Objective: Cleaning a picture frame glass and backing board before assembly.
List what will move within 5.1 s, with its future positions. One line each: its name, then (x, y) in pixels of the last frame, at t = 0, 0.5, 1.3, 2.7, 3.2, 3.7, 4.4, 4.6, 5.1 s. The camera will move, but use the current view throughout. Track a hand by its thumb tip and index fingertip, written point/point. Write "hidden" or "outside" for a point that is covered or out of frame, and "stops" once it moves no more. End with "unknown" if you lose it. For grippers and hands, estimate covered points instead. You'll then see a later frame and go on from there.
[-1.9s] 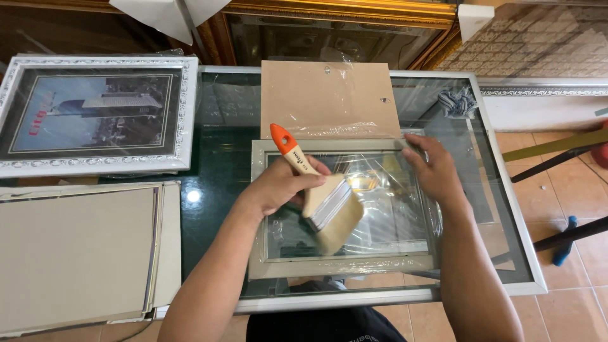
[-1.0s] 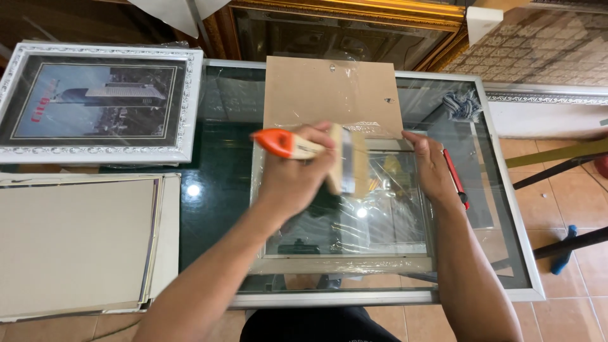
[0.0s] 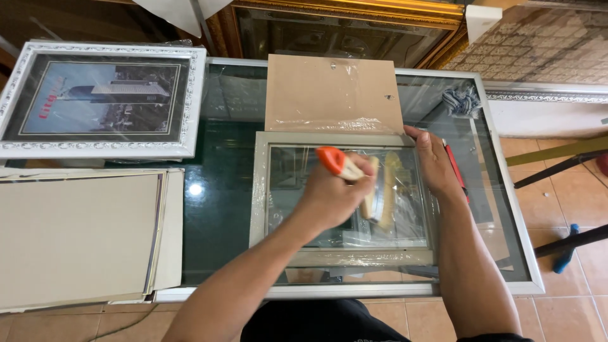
wide paintbrush with orange-tipped handle: (363, 182) (308, 190) (315, 153) (413, 228) (409, 218) (437, 222) (448, 190) (335, 175) (462, 159)
left hand: (371, 180)/(370, 176) (316, 188)/(317, 181) (274, 120)/(271, 125) (287, 145)/(274, 133) (287, 145)/(272, 133) (285, 146)/(272, 134) (286, 144)/(273, 134) (268, 128)/(268, 122) (274, 133)/(268, 124)
right hand: (423, 131)/(406, 128) (419, 131)/(407, 127) (314, 172)/(307, 153) (401, 236)/(390, 217) (391, 224)/(394, 195) (426, 223)/(419, 202) (437, 191)/(433, 172) (331, 176)/(330, 153) (447, 162)/(448, 140)

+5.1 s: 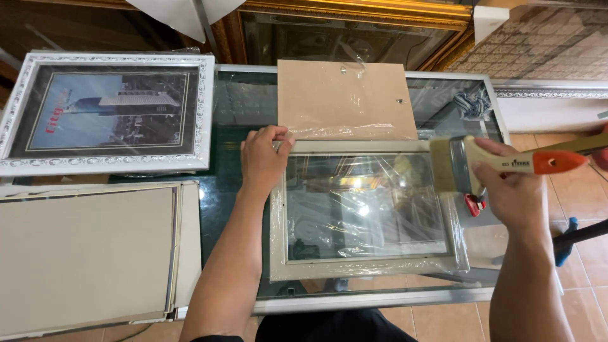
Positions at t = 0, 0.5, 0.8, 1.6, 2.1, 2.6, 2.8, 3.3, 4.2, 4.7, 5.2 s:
wide paintbrush with orange-tipped handle: (485, 163) (461, 243) (405, 170) (384, 208) (356, 191) (316, 236) (357, 244) (331, 217) (445, 152) (461, 223) (333, 158)
left hand: (292, 141)/(285, 132) (299, 145)/(286, 132) (303, 149)/(286, 133) (304, 150)/(287, 134) (303, 149)/(286, 134) (281, 130)/(279, 126) (289, 137)/(281, 129) (289, 138)/(282, 131) (295, 141)/(282, 131) (292, 141)/(282, 133) (283, 133)/(280, 133)
right hand: (470, 167)/(470, 145) (453, 251)/(432, 233) (398, 178)/(392, 157) (378, 215)/(367, 199) (353, 213)/(338, 189) (319, 242)/(294, 228) (357, 262)/(344, 235) (336, 220)/(335, 195) (431, 151)/(430, 134) (450, 228)/(450, 209) (331, 162)/(327, 142)

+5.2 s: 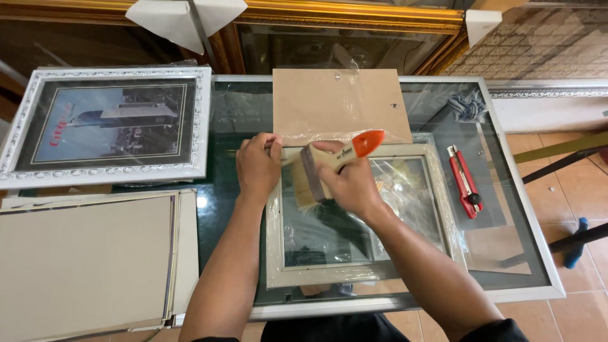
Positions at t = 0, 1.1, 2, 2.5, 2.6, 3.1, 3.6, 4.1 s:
wide paintbrush with orange-tipped handle: (328, 163) (322, 303) (349, 241) (352, 208) (319, 219) (435, 192) (438, 162) (454, 243)
right hand: (325, 167)/(322, 147) (333, 313)/(306, 295) (346, 245)/(342, 227) (349, 212)/(348, 191) (317, 224)/(314, 205) (424, 192)/(420, 175) (433, 157)/(432, 145) (448, 252)/(436, 226)

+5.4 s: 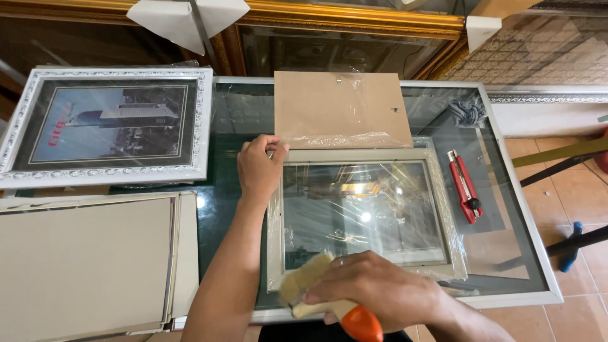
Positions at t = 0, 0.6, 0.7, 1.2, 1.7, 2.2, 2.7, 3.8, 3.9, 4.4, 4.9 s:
wide paintbrush with orange-tipped handle: (325, 300) (493, 199) (490, 198) stops
blue-grey patterned cloth: (466, 111) (466, 111) (466, 111) (466, 111) (462, 111) (470, 112) (409, 174) (365, 176) (319, 182) (375, 179) (286, 201)
left hand: (286, 148)/(278, 143) (287, 149)/(279, 145) (287, 149)/(279, 145) (295, 158)/(287, 153) (298, 159)/(287, 146) (297, 157)/(286, 148) (281, 148)/(275, 147) (286, 150)/(278, 154) (285, 148)/(277, 152) stops
right hand: (331, 312)/(309, 296) (502, 179)/(507, 179) (490, 178)/(496, 172) (398, 182)/(405, 152) (449, 118)/(468, 99) (467, 113)/(470, 111) (407, 180)/(414, 173) (369, 184)/(371, 172) (329, 189)/(328, 176) (373, 187)/(380, 179) (291, 208)/(301, 200)

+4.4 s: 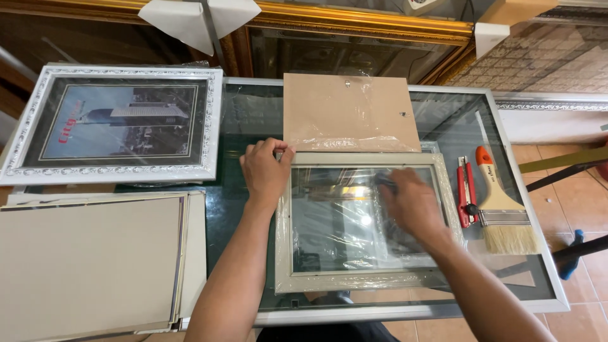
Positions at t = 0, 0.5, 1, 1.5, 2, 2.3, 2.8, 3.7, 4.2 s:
blue-grey patterned cloth: (386, 181) (296, 201) (414, 199) (359, 216) (320, 225) (363, 231) (397, 180) (412, 225) (331, 222)
right hand: (382, 188)/(389, 180) (300, 208)/(309, 200) (406, 205)/(420, 204) (361, 224)/(369, 218) (327, 235)/(337, 223) (366, 241)/(373, 231) (393, 190)/(404, 183) (411, 235)/(414, 223) (341, 233)/(340, 221)

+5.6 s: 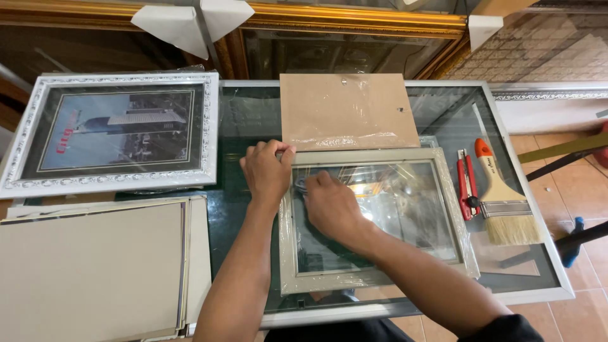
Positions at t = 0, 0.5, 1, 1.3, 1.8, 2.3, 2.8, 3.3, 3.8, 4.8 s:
blue-grey patterned cloth: (302, 183) (420, 191) (342, 241) (366, 235) (298, 218) (413, 188) (302, 191) (427, 213) (309, 179) (318, 179)
left hand: (294, 148)/(287, 149) (293, 148)/(286, 151) (291, 148)/(285, 151) (294, 148)/(286, 151) (293, 147)/(286, 150) (293, 148)/(285, 147) (289, 147)/(284, 146) (288, 147)/(284, 147) (294, 149)/(287, 150) (306, 154)/(293, 155)
right hand: (313, 197)/(318, 187) (429, 200)/(423, 185) (360, 259)/(337, 244) (382, 247)/(370, 231) (317, 230)/(313, 217) (412, 195)/(419, 189) (317, 202)/(304, 190) (426, 224)/(423, 207) (320, 192)/(319, 179) (335, 194)/(331, 180)

